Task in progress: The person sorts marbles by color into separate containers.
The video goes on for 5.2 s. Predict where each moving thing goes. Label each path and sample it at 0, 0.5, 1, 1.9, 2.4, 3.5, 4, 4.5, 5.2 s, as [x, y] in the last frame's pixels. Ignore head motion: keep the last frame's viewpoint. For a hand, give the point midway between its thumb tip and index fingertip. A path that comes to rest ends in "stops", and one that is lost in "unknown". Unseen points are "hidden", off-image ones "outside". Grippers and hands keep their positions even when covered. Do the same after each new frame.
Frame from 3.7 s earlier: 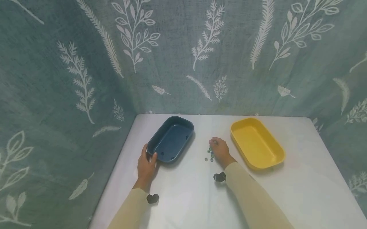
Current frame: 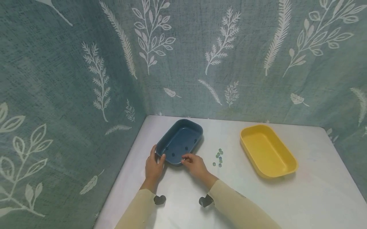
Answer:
blue glass marble: [221, 161] hidden hidden [226, 156] [226, 158] [226, 158] [225, 157] [219, 157] [208, 155]
right hand: [177, 159] [193, 153] [209, 154] [221, 155] [220, 156] [219, 156] [218, 155] [213, 155] [201, 154]

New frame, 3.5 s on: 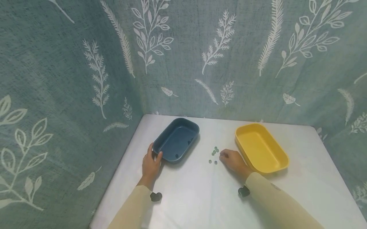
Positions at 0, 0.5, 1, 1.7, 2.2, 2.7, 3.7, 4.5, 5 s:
blue glass marble: [221, 155] [221, 155] [215, 154] [204, 152] [197, 148] [188, 150] [179, 156] [180, 149] [180, 149]
right hand: [215, 154] [214, 153] [209, 153] [198, 151] [191, 147] [182, 149] [174, 156] [178, 154] [195, 149]

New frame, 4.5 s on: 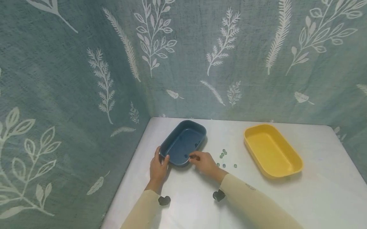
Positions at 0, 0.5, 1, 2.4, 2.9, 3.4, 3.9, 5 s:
blue glass marble: [224, 165] [224, 165] [224, 165] [224, 165] [224, 165] [225, 164] [226, 163] [222, 152]
right hand: [185, 157] [202, 152] [214, 148] [218, 163] [219, 164] [220, 162] [220, 162] [216, 151]

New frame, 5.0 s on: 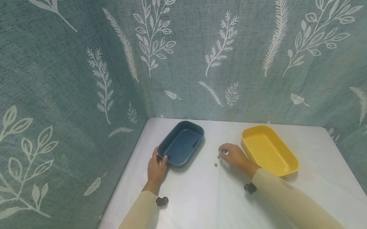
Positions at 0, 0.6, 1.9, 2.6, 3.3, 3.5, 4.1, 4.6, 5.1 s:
blue glass marble: [220, 152] [213, 149] [193, 156] [188, 157] [186, 158] [186, 158] [186, 158] [186, 159] [181, 159]
right hand: [214, 151] [208, 150] [188, 156] [183, 156] [181, 156] stops

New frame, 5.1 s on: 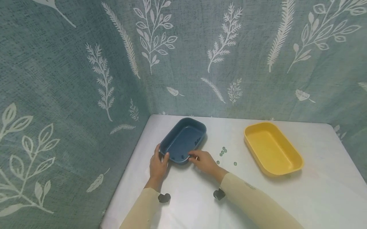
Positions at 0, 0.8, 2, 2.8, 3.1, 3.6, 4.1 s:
left hand: [160, 148] [160, 148] [160, 147] [158, 141] [165, 139] [171, 142] [173, 142]
right hand: [184, 156] [214, 154] [242, 152] [287, 160] [298, 164] [294, 172] [288, 172]

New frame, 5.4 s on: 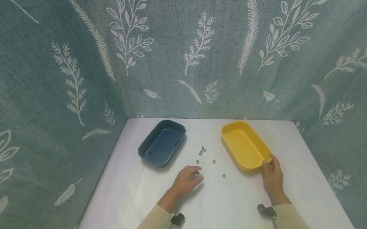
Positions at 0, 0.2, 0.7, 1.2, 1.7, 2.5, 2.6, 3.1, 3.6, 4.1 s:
green glass marble: [224, 176] [224, 176] [224, 176] [224, 176] [224, 173] [225, 173] [224, 172] [227, 164] [228, 153] [232, 150]
left hand: [197, 172] [202, 172] [213, 170] [218, 171] [221, 173] [221, 173] [221, 172] [224, 163] [224, 153] [228, 150]

